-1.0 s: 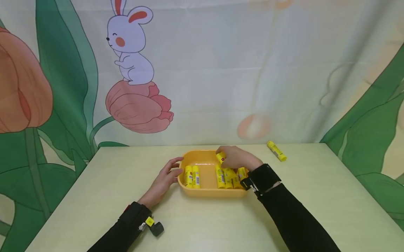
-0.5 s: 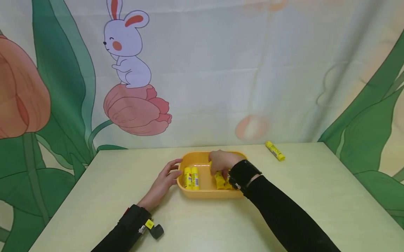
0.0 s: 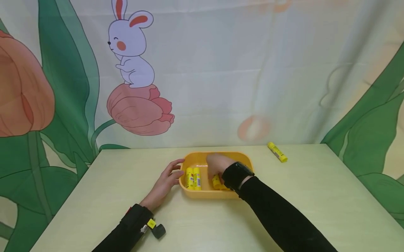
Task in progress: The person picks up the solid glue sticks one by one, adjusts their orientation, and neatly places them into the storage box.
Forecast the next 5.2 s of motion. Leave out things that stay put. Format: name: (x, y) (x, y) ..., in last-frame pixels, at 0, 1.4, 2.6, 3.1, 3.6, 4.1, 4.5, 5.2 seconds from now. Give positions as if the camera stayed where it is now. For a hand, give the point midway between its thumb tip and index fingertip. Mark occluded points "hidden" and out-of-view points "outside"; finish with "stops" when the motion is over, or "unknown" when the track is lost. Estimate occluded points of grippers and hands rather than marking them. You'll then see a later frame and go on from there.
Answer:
right hand: (210, 174) (228, 153) (246, 148) (263, 137) (269, 139) (269, 144) (267, 145) (270, 150)

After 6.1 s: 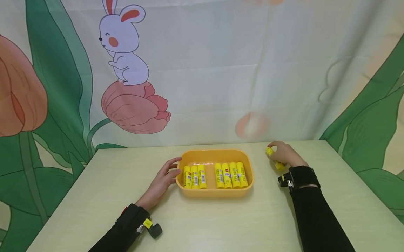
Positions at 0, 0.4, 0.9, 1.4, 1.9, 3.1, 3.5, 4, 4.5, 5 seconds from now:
yellow glue stick: (275, 159) (272, 155) (271, 152) (270, 152) (269, 152) (262, 148) (258, 147) (251, 147) (244, 149) (237, 153)
right hand: (267, 151) (264, 147) (263, 144) (262, 144) (262, 144) (253, 141) (250, 140) (242, 139) (236, 142) (228, 146)

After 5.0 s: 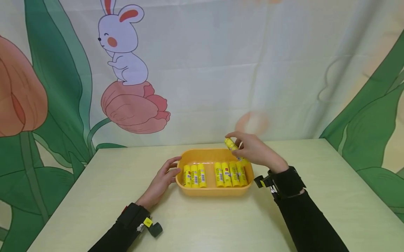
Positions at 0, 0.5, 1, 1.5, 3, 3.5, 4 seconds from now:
yellow glue stick: (236, 152) (233, 153) (229, 155) (219, 156) (212, 176) stops
right hand: (227, 145) (224, 147) (220, 149) (212, 152) (205, 169) (206, 167) unknown

